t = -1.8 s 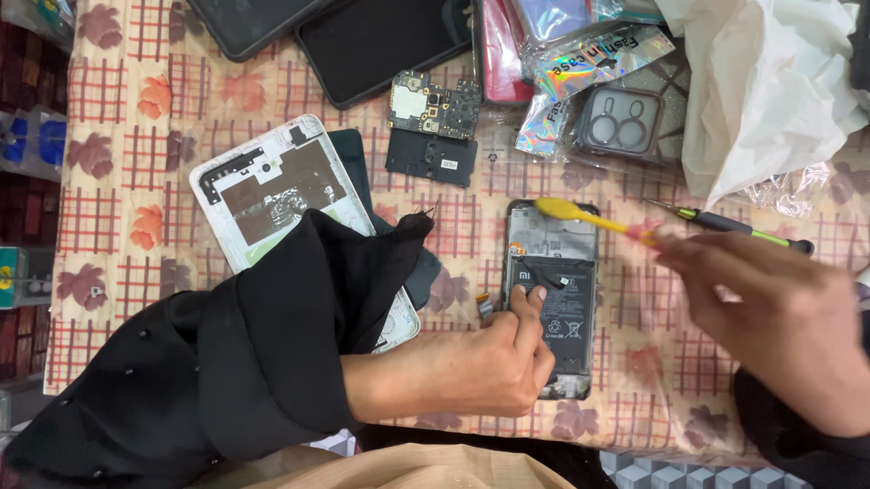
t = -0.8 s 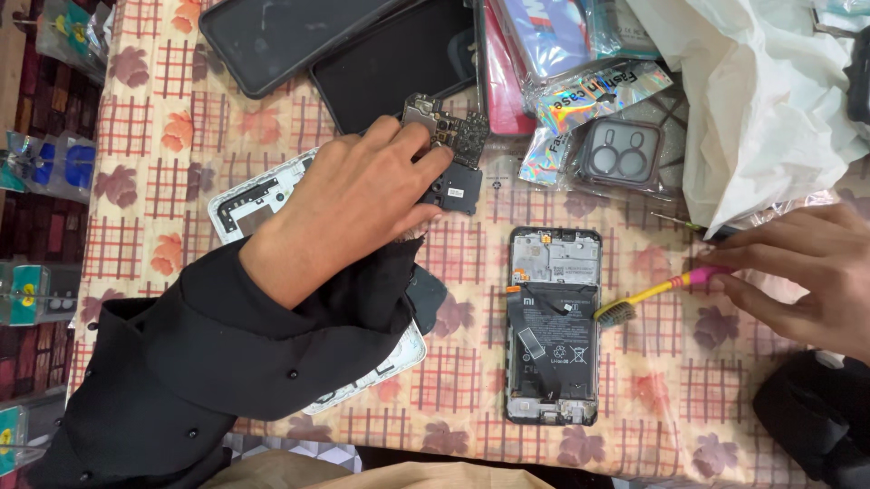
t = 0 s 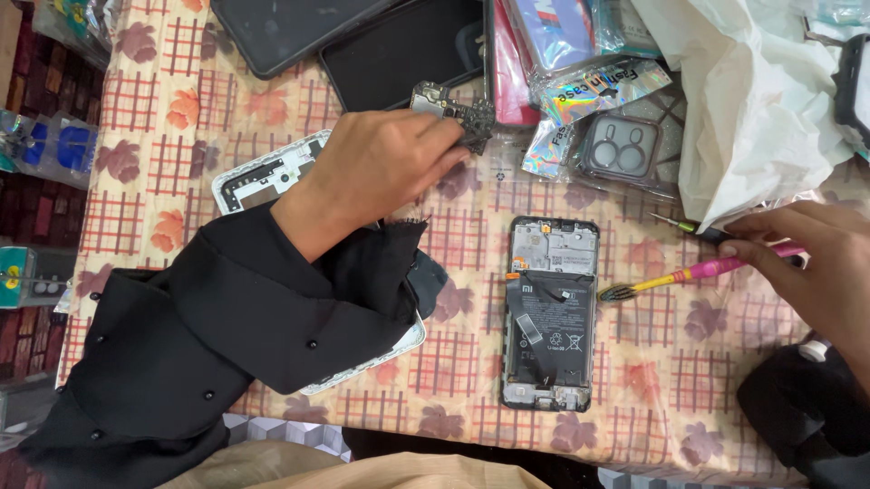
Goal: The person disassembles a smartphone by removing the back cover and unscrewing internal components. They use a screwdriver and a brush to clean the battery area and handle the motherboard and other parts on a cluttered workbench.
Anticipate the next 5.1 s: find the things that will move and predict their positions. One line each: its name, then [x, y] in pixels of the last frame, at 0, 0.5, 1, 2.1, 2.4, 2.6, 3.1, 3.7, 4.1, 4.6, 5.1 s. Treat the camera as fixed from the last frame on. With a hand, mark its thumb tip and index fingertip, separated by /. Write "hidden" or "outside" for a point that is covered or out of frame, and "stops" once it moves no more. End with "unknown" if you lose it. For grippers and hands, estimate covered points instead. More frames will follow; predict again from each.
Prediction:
yellow and pink toothbrush: [691, 273] [682, 279] [681, 291] [602, 278] [690, 216] [678, 221] [679, 233] stops
green and black screwdriver: [718, 236] [718, 236] [705, 244] [669, 265] [761, 235] [775, 239] [687, 253] [760, 259] [577, 158] [545, 188] [540, 210]
black plastic motherboard cover plate: [462, 141] [450, 162] [461, 172] [461, 232] [463, 232] [470, 240] [468, 246] [467, 237] stops
left hand: [462, 158]/[445, 142] [454, 164]/[463, 148] [461, 177]/[480, 155] [461, 228]/[470, 234] [460, 228]/[470, 233] [466, 242]/[474, 244] [461, 251]/[475, 252] [474, 244]/[471, 242] [470, 245]/[480, 242] stops
right hand: [728, 244]/[735, 225] [720, 223]/[724, 216] [692, 260]/[708, 232] [650, 305]/[651, 277] [717, 256]/[724, 228] [735, 249]/[716, 218] [689, 284]/[675, 252] [693, 232]/[702, 197] [567, 201]/[728, 82] [549, 215]/[628, 161] [531, 218]/[607, 167]

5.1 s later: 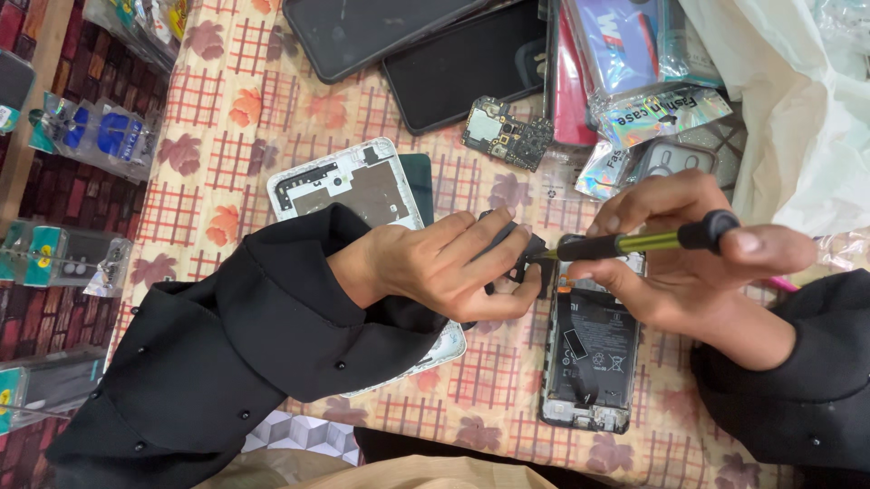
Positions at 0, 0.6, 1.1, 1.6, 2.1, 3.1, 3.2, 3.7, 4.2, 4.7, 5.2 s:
green and black screwdriver: [628, 244] [628, 231] [608, 239] [611, 238] [610, 221] [616, 157] [616, 158] [626, 200] [629, 228] [629, 232] [636, 233]
black plastic motherboard cover plate: [521, 255] [520, 253] [513, 248] [525, 257] [534, 269] [508, 248] [514, 251] [523, 281] [528, 281] stops
left hand: [521, 269]/[528, 260] [520, 264]/[504, 263] [519, 261]/[488, 265] [515, 267]/[492, 255] [517, 268]/[518, 257] [500, 256]/[512, 234] [502, 256]/[516, 239] [515, 270]/[530, 286] [530, 279]/[546, 292] stops
right hand: [582, 242]/[693, 203] [596, 243]/[683, 206] [589, 255]/[673, 222] [577, 272]/[675, 220] [573, 241]/[663, 175] [589, 188]/[688, 97] [588, 189]/[684, 92] [594, 231]/[724, 120] [597, 257]/[723, 165] [595, 257]/[717, 168] [604, 262]/[724, 177]

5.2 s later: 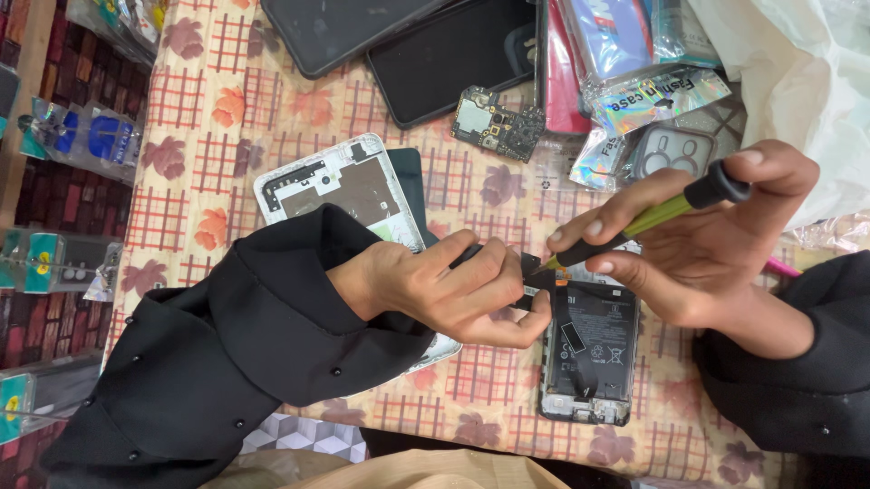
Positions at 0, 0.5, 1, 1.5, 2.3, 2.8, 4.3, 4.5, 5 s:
green and black screwdriver: [632, 228] [627, 229] [624, 222] [619, 231] [629, 221] [690, 207] [591, 253] [560, 300] [576, 265]
black plastic motherboard cover plate: [525, 277] [525, 278] [523, 275] [520, 270] [518, 268] [504, 226] stops
left hand: [528, 276]/[541, 288] [529, 282]/[535, 287] [519, 282]/[532, 286] [518, 284]/[527, 284] [518, 282]/[518, 279] [500, 238]/[518, 199] [496, 236]/[511, 201] [493, 233]/[511, 199] [496, 239]/[510, 209]
right hand: [601, 258]/[722, 168] [597, 264]/[720, 163] [594, 269]/[695, 171] [576, 269]/[695, 178] [585, 289]/[699, 181] [614, 219]/[802, 186] [559, 265]/[587, 241] [592, 351]/[549, 283] [553, 269]/[534, 230]

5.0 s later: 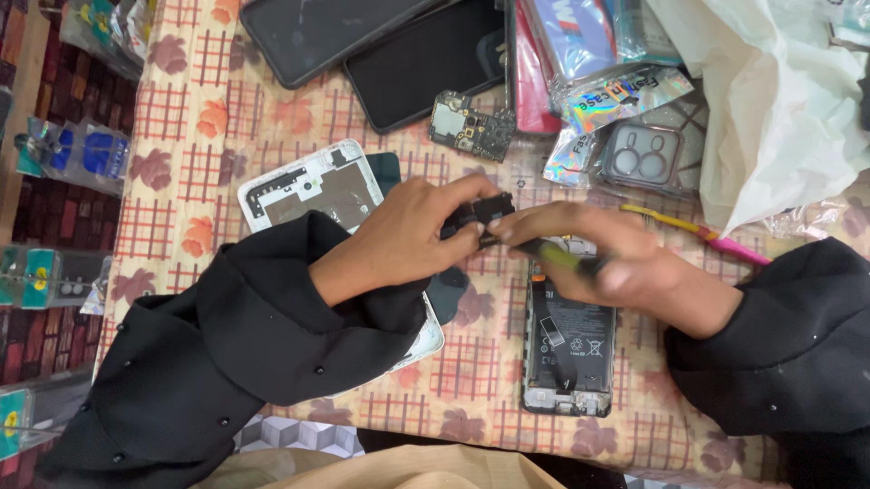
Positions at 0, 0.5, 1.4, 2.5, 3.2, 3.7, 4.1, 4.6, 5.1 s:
green and black screwdriver: [551, 254] [644, 125] [598, 226] [576, 234] [584, 234] [577, 242] [544, 238] [538, 257] [534, 248]
black plastic motherboard cover plate: [480, 217] [480, 246] [494, 271] [493, 271] [495, 277] [494, 277] [501, 279] [512, 285] [495, 276]
left hand: [477, 233]/[490, 203] [490, 254]/[505, 249] [504, 279]/[510, 273] [498, 274]/[505, 268] [497, 277]/[500, 276] [495, 265]/[499, 269] [503, 288]/[509, 280] [497, 281]/[535, 304] [501, 298]/[500, 284]
right hand: [530, 258]/[507, 221] [580, 177]/[750, 59] [550, 265]/[672, 172] [538, 264]/[560, 201] [566, 273]/[551, 245] [547, 264]/[579, 220] [580, 267]/[540, 246] [526, 282]/[496, 235] [519, 274]/[492, 219]

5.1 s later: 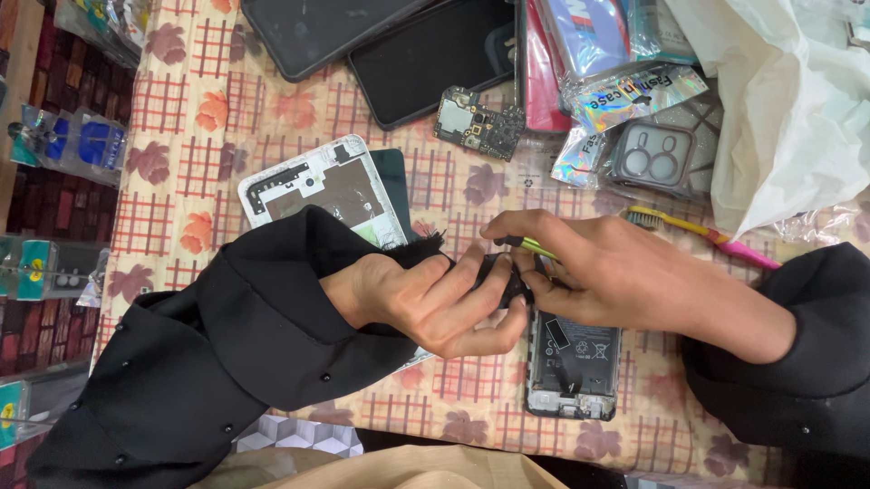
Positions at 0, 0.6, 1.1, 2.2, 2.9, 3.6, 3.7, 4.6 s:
green and black screwdriver: [544, 253] [586, 212] [610, 205] [618, 213] [620, 225] [597, 258] [597, 258] [568, 242]
black plastic motherboard cover plate: [503, 281] [524, 247] [523, 221] [485, 205] [489, 208] stops
left hand: [509, 304]/[508, 289] [499, 252]/[491, 246] [496, 252]/[520, 195] [487, 215]/[479, 218] [489, 215]/[479, 217] [492, 219]/[467, 224] [494, 220]/[463, 228] [491, 216]/[466, 219]
right hand: [528, 279]/[500, 223] [544, 249]/[535, 161] [548, 230]/[588, 146] [596, 204]/[665, 210] [604, 234]/[677, 147] [678, 287]/[587, 257] [679, 284]/[588, 255] [553, 269]/[635, 247]

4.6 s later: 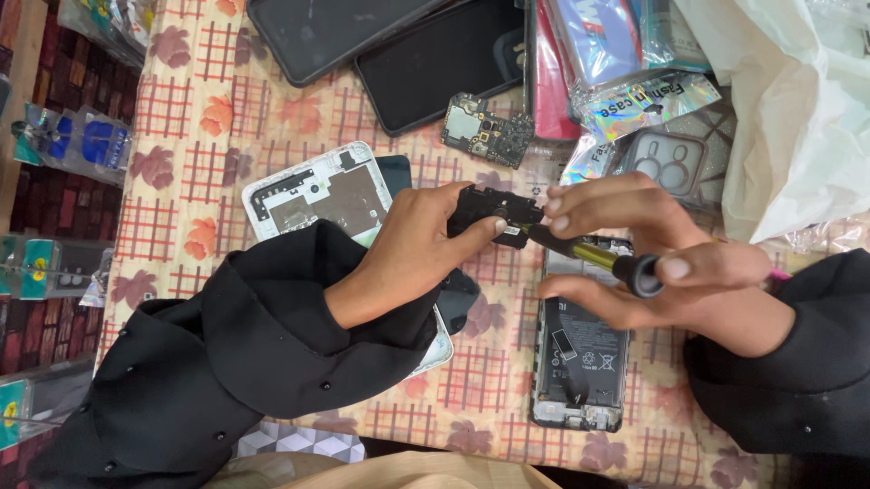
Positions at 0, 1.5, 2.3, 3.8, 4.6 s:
green and black screwdriver: [578, 249] [546, 235] [543, 212] [545, 235] [547, 220]
black plastic motherboard cover plate: [495, 216] [492, 195] [497, 198] [507, 192] [499, 187]
left hand: [497, 221]/[473, 222] [492, 206]/[492, 204] [502, 217]/[498, 215] [502, 215]/[503, 208] [494, 203]/[492, 212]
right hand: [561, 275]/[648, 255] [536, 223]/[533, 201] [522, 211]/[543, 183] [532, 213]/[532, 188] [529, 200]/[540, 190]

